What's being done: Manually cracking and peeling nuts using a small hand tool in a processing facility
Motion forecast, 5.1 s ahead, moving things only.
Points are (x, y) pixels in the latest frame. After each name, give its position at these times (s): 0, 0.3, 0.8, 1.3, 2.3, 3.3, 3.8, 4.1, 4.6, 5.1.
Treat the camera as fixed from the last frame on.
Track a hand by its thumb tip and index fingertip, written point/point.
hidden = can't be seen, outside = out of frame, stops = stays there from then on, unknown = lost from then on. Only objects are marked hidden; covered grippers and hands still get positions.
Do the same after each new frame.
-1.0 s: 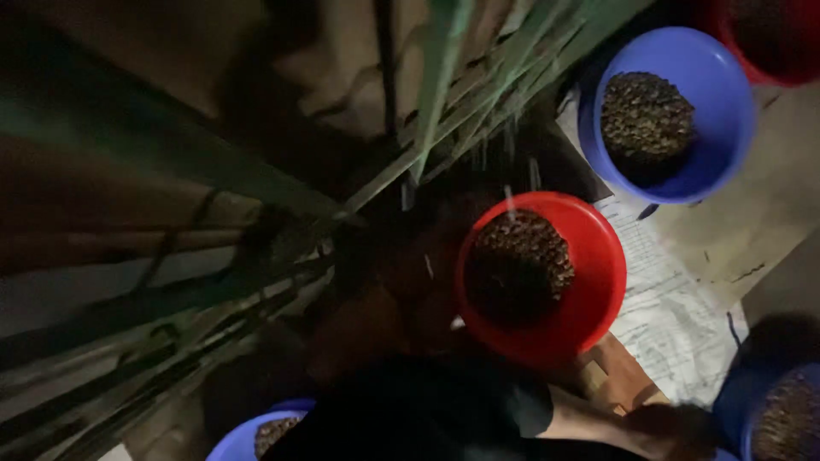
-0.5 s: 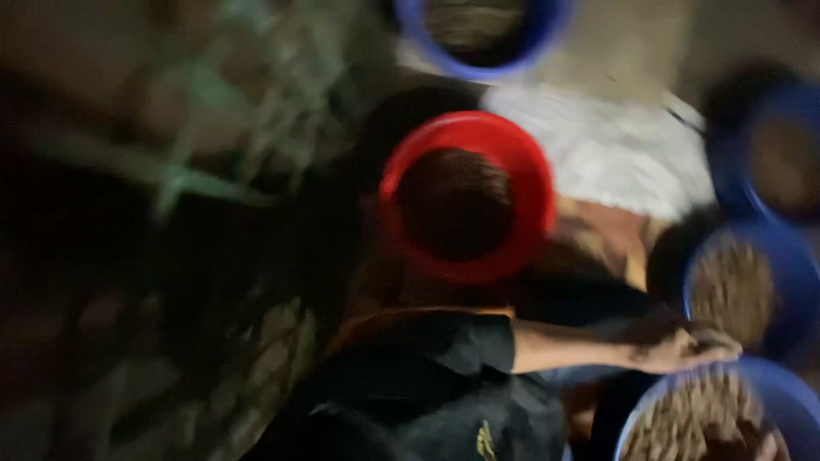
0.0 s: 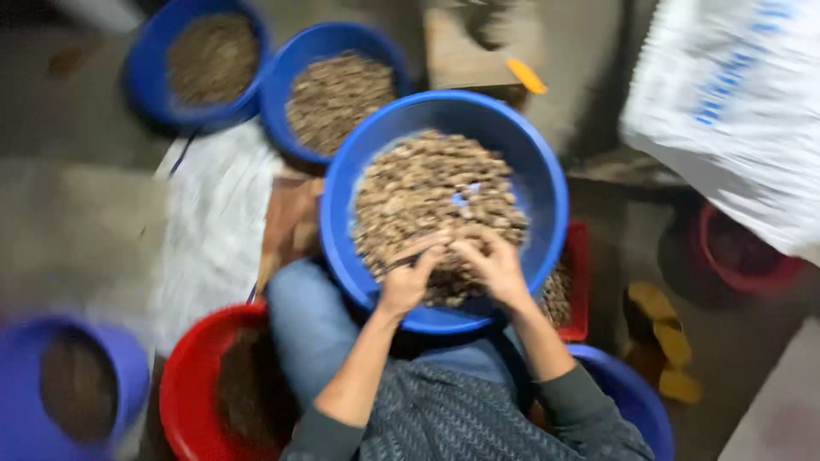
small dark peeling knife: (404, 260) (427, 219) (460, 203) (461, 203) (451, 199) (451, 191) (468, 198) (465, 198) (462, 196) (459, 197)
cashew nut: hidden (456, 222) (486, 215) (487, 219) hidden hidden hidden hidden hidden hidden
left hand: (445, 250)/(446, 242) (443, 218)/(453, 217) (494, 198)/(494, 204) (491, 207)/(496, 207) (473, 198)/(479, 200) (473, 194)/(478, 189) (500, 200)/(506, 197) (497, 198)/(507, 195) (489, 195)/(501, 196) (485, 196)/(492, 197)
right hand: (457, 249)/(460, 233) (461, 233)/(466, 219) (495, 221)/(502, 209) (486, 225)/(500, 211) (585, 353)/(592, 362) (529, 204)/(537, 198) (501, 215)/(508, 203) (502, 217)/(509, 210) stops

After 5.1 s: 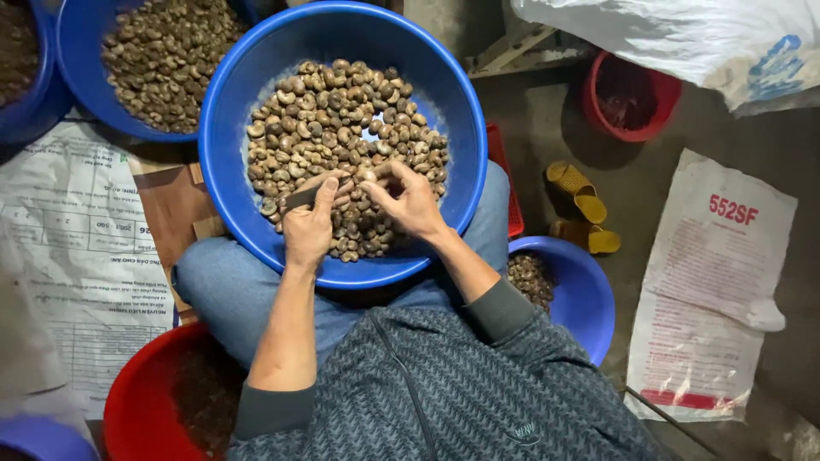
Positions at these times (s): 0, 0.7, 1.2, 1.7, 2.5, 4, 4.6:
small dark peeling knife: (309, 196) (310, 191) (291, 189) (294, 193) (299, 195) (300, 199) (303, 203)
left hand: (334, 180)/(344, 175) (329, 178)/(335, 170) (316, 182)/(314, 164) (315, 178)/(320, 170) (323, 180)/(329, 170) (330, 184)/(335, 177) (330, 185)/(334, 174)
right hand: (365, 187)/(370, 178) (532, 252)/(540, 258) (464, 158)/(462, 138) (366, 182)/(371, 168) (356, 183)/(349, 159) (349, 192)/(341, 166) (358, 178)/(351, 155)

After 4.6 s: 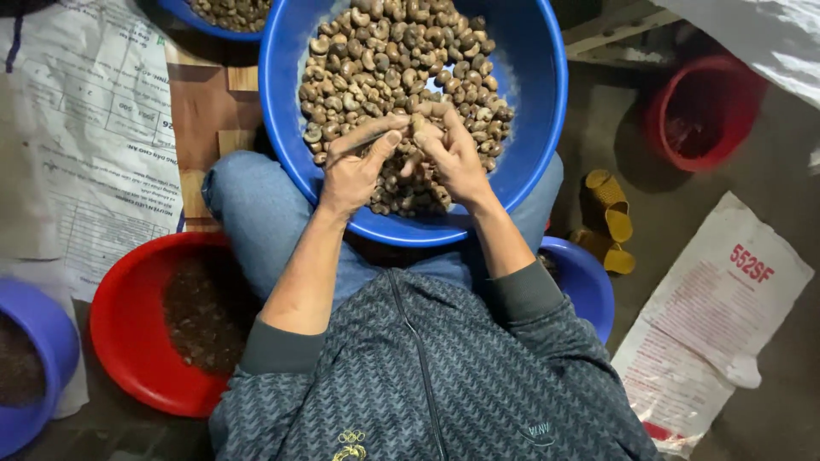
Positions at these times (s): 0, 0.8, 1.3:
left hand: (398, 133)/(405, 123) (404, 132)/(407, 121) (382, 125)/(389, 120)
right hand: (421, 134)/(420, 108) (417, 140)/(419, 113) (582, 177)/(592, 174)

